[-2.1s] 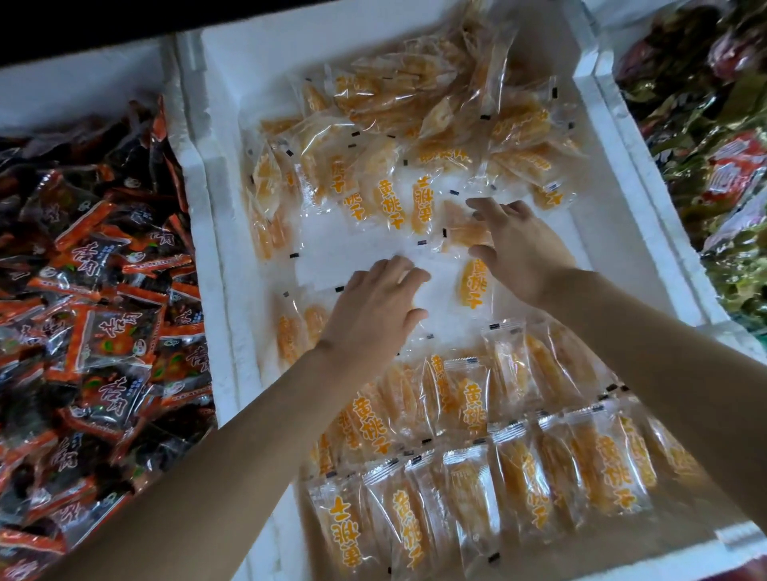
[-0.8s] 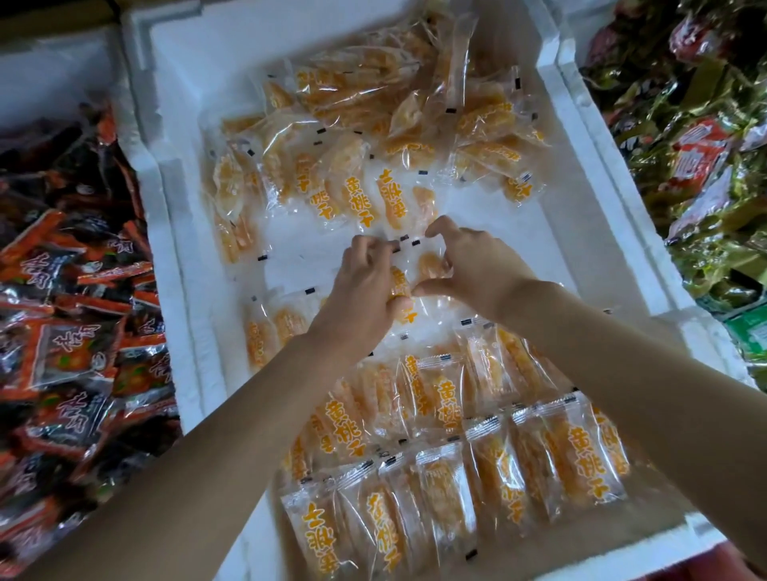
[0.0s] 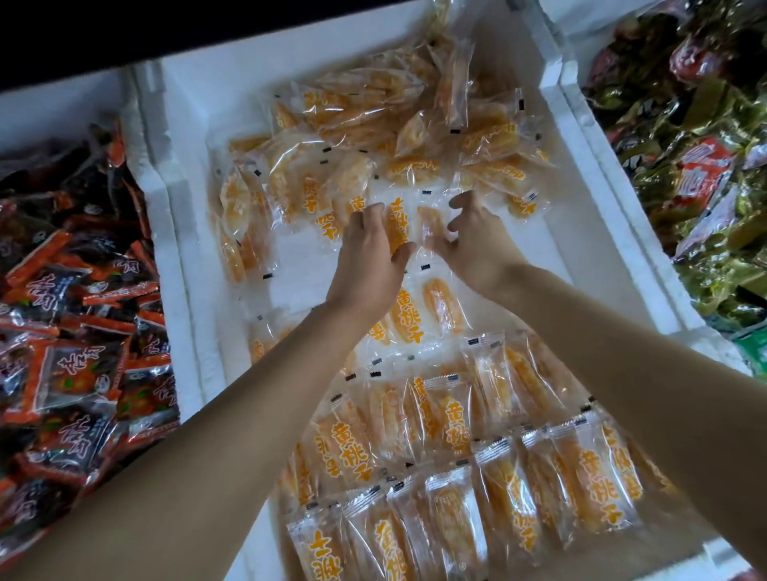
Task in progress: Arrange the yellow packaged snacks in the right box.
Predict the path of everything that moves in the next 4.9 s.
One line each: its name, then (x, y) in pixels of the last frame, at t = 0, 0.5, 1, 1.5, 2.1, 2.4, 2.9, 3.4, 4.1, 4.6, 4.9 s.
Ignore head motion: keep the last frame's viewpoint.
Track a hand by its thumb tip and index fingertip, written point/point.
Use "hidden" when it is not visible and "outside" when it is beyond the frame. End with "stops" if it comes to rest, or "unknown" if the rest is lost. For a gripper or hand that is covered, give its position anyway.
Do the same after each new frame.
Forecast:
yellow snack packet: (397, 224) (414, 190) (505, 252) (507, 276) (519, 284) (519, 284) (487, 264) (496, 279) (496, 279) (467, 283) (468, 294)
yellow snack packet: (430, 225) (440, 213) (534, 269) (578, 332) stops
yellow snack packet: hidden hidden (500, 189) (500, 189) (500, 189) (478, 196) hidden hidden (506, 277) stops
yellow snack packet: hidden hidden hidden hidden hidden hidden (525, 194) (525, 194) (520, 191) (548, 260) (544, 264)
yellow snack packet: (363, 217) (363, 217) (363, 217) (363, 217) (363, 217) (381, 223) (396, 218) stops
left hand: (414, 242)/(383, 202) (420, 211)/(413, 216) (521, 269)/(491, 220) (515, 305)/(504, 234) (427, 249)/(421, 212) (389, 238)/(384, 204) (453, 308)/(442, 257) (428, 266)/(417, 241) (461, 269)/(460, 230) (458, 313)/(444, 255) (454, 317)/(442, 258)
right hand: (428, 230)/(450, 203) (441, 220)/(448, 181) (536, 264)/(535, 242) (550, 257)/(524, 227) (518, 222)/(494, 177) (492, 206)/(486, 169) (495, 261)/(485, 236) (509, 232)/(513, 201) (527, 197)/(511, 178) (487, 297)/(458, 251) (488, 299)/(449, 273)

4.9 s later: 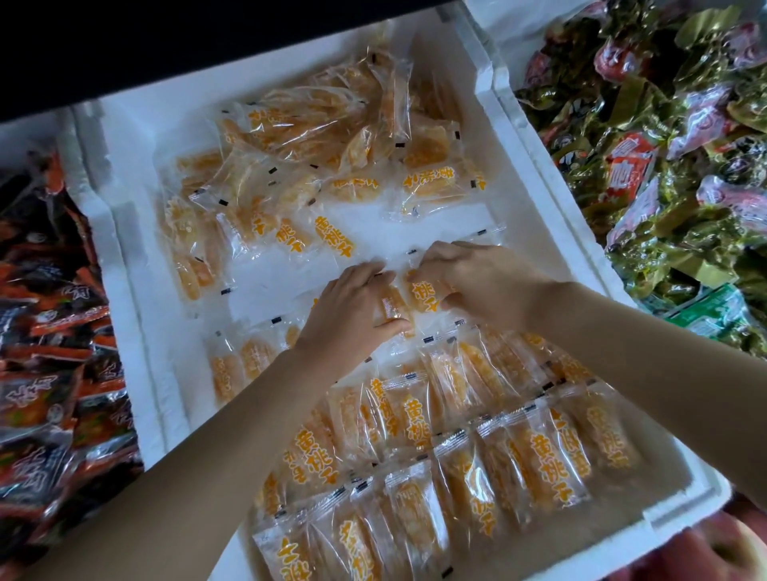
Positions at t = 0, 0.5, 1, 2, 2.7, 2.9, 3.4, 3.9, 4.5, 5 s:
yellow snack packet: (334, 236) (334, 236) (338, 242) (129, 373) (83, 418) (145, 416) (179, 416) (179, 416) hidden hidden
yellow snack packet: (429, 180) (429, 180) (418, 196) (302, 324) (238, 341) (257, 358) (317, 388) (284, 379) (278, 367) (278, 367)
left hand: (410, 318)/(396, 261) (406, 315)/(391, 262) (316, 255)/(347, 216) (203, 344)/(192, 358) (161, 390)/(154, 392) (218, 405)/(206, 367) (316, 504)/(284, 474) (332, 509)/(279, 462) (225, 291)/(177, 224) (241, 278)/(209, 208)
right hand: (441, 298)/(403, 276) (426, 312)/(396, 262) (449, 210)/(417, 166) (267, 323)/(265, 326) (214, 337)/(215, 309) (209, 363)/(206, 331) (290, 376)/(299, 361) (273, 426)/(259, 403) (311, 248)/(280, 192) (311, 236)/(286, 206)

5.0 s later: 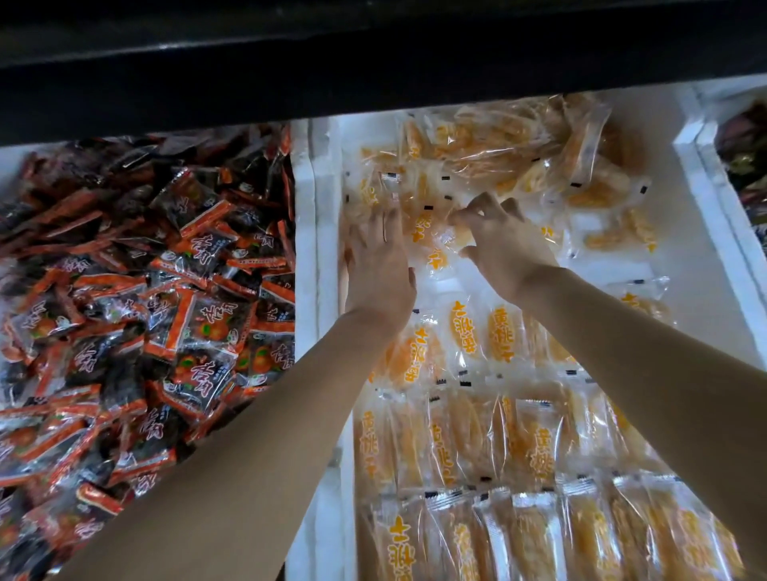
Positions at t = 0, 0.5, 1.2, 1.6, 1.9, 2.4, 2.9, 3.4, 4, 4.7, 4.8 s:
yellow snack packet: (361, 225) (372, 259) (393, 323) (446, 340) (426, 344) (450, 338) (410, 354) (410, 354) hidden hidden hidden
yellow snack packet: (503, 222) (516, 239) (540, 270) stops
yellow snack packet: hidden hidden (374, 224) (374, 224) (374, 224) (374, 224) (384, 220) (413, 243) (451, 328) (446, 338) (450, 336)
yellow snack packet: hidden hidden (430, 234) (430, 234) (430, 234) (430, 234) (426, 222) (486, 217) (540, 238) stops
left hand: (395, 264)/(391, 195) (383, 249)/(392, 192) (390, 292)/(386, 294) (460, 309)/(468, 284) (407, 350)/(436, 297) (453, 338)/(456, 291) (405, 227)/(380, 199) (431, 245)/(417, 221) (461, 328)/(449, 311) (453, 332)/(442, 305) (457, 326)/(449, 306)
right hand: (466, 242)/(450, 209) (437, 288)/(484, 256) (427, 326)/(435, 288) (490, 316)/(508, 272) (480, 325)/(471, 280) (476, 308)/(466, 275) (412, 231)/(448, 207) (483, 224)/(495, 204) (490, 382)/(486, 323) (508, 333)/(497, 293) (512, 338)/(495, 296)

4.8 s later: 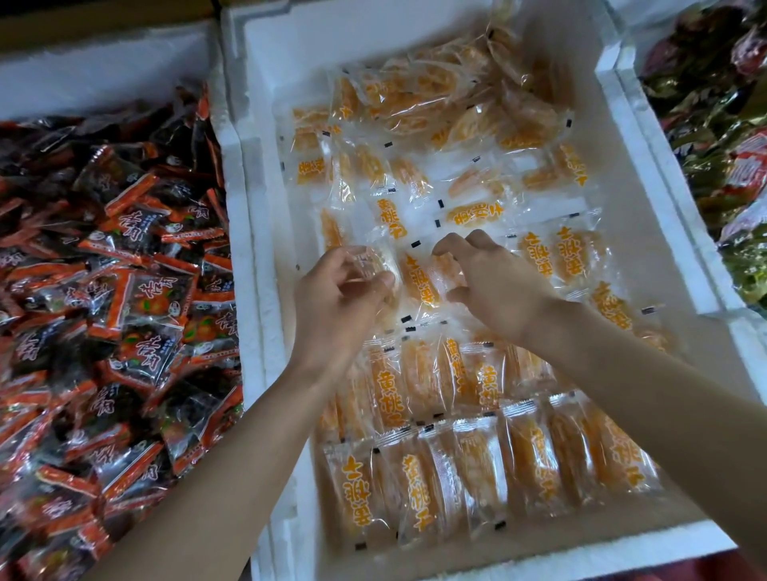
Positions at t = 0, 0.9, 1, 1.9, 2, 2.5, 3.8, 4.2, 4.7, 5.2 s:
yellow snack packet: (376, 279) (450, 274) (451, 268) (451, 274) hidden hidden hidden hidden hidden hidden
yellow snack packet: (472, 182) (472, 182) (472, 182) (447, 180) (489, 190) (561, 249) (560, 256) stops
yellow snack packet: hidden hidden hidden (596, 187) (593, 223) hidden (608, 232) stops
yellow snack packet: hidden hidden hidden hidden (411, 187) (411, 187) (418, 161) (484, 224) (566, 281) (682, 399)
left hand: (390, 272)/(379, 253) (457, 294)/(451, 228) (462, 288)/(451, 230) (447, 191)/(442, 168) (491, 195)/(481, 178) (555, 232)/(539, 208) (397, 165)/(414, 148) (470, 209)/(481, 195) (557, 270)/(562, 260) (629, 444)/(617, 370)
right hand: (453, 283)/(435, 243) (471, 256)/(475, 210) (474, 260)/(478, 212) (581, 190)/(606, 168) (591, 218)/(608, 205) (582, 240)/(573, 202) (520, 181)/(529, 137) (524, 256)/(526, 225) (560, 300)/(557, 277) (662, 402)/(658, 352)

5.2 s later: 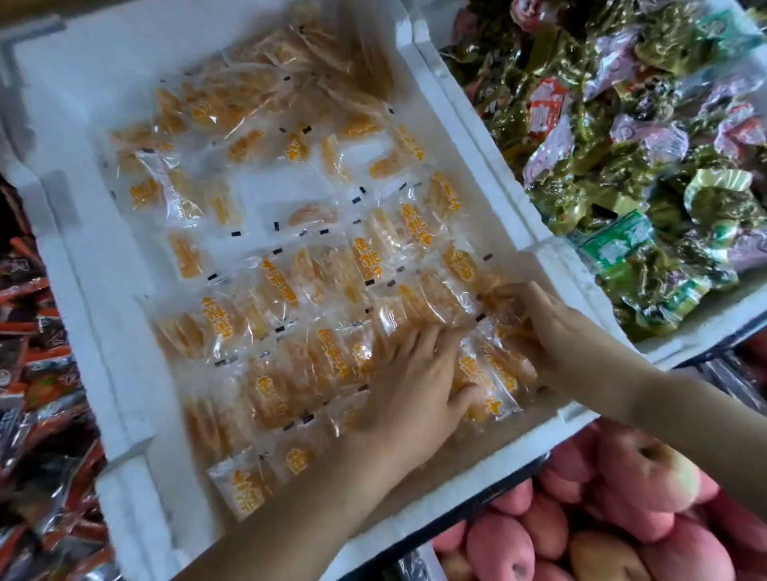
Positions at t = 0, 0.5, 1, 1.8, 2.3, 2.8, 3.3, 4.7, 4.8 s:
yellow snack packet: (509, 329) hidden hidden hidden hidden (532, 338) stops
yellow snack packet: (171, 190) (171, 190) (171, 190) (175, 164) (224, 85) (318, 282) (331, 309) (316, 384) (324, 383)
yellow snack packet: (222, 201) (222, 201) (222, 201) (218, 194) (283, 162) (368, 286) (413, 397) (409, 366) (402, 364)
left hand: (483, 379)/(467, 318) (487, 383)/(462, 331) (283, 249)/(261, 216) (181, 162)/(171, 169) (244, 133)/(235, 143) (317, 277)/(320, 288) (336, 327)/(333, 329) (354, 398)/(334, 350) (361, 391)/(348, 357)
right hand: (504, 335)/(494, 293) (517, 337)/(500, 331) (330, 213)/(308, 184) (215, 200)/(231, 157) (274, 189)/(291, 114) (356, 312)/(364, 251) (415, 376)/(410, 360) (425, 363)/(423, 317) (424, 363)/(422, 323)

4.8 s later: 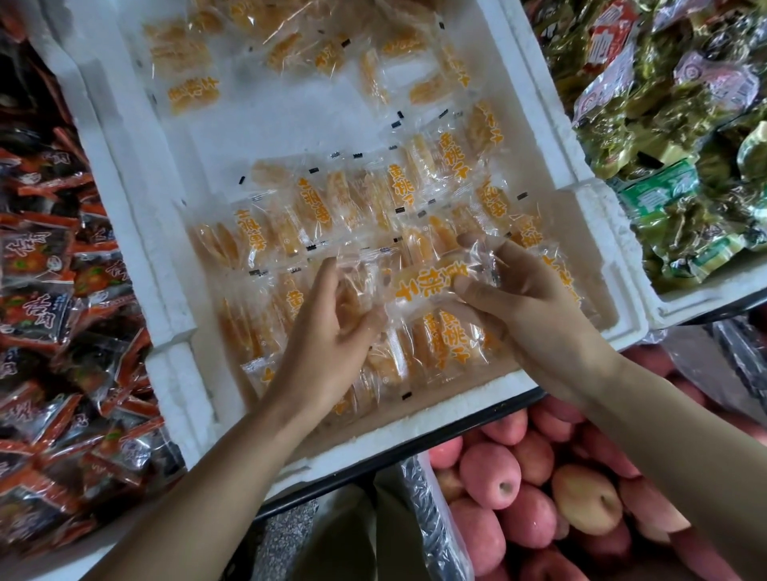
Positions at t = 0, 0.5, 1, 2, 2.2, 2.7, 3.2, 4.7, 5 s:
yellow snack packet: (356, 291) (330, 272) (364, 327) (325, 285) (318, 303) (313, 298) (352, 289) (352, 257) (352, 257)
yellow snack packet: (431, 281) (424, 328) (415, 348) stops
yellow snack packet: (373, 78) (373, 78) (373, 78) (373, 78) (373, 78) (373, 78) (373, 78) (342, 100) (387, 149)
yellow snack packet: (271, 172) (271, 172) (271, 172) (271, 172) (271, 172) (271, 172) (271, 172) (316, 101) (345, 126)
left hand: (389, 304)/(380, 271) (360, 289)/(343, 279) (378, 351)/(382, 311) (315, 340)/(294, 286) (322, 372)/(309, 332) (320, 360)/(298, 317) (344, 321)/(338, 279) (320, 85)/(311, 92) (393, 120)/(364, 121)
right hand: (453, 282)/(455, 244) (423, 296)/(403, 289) (381, 269)/(374, 280) (336, 247)/(324, 227) (315, 275)/(295, 265) (324, 282)/(311, 263) (335, 254)/(315, 234) (348, 86)/(350, 85) (383, 137)/(364, 126)

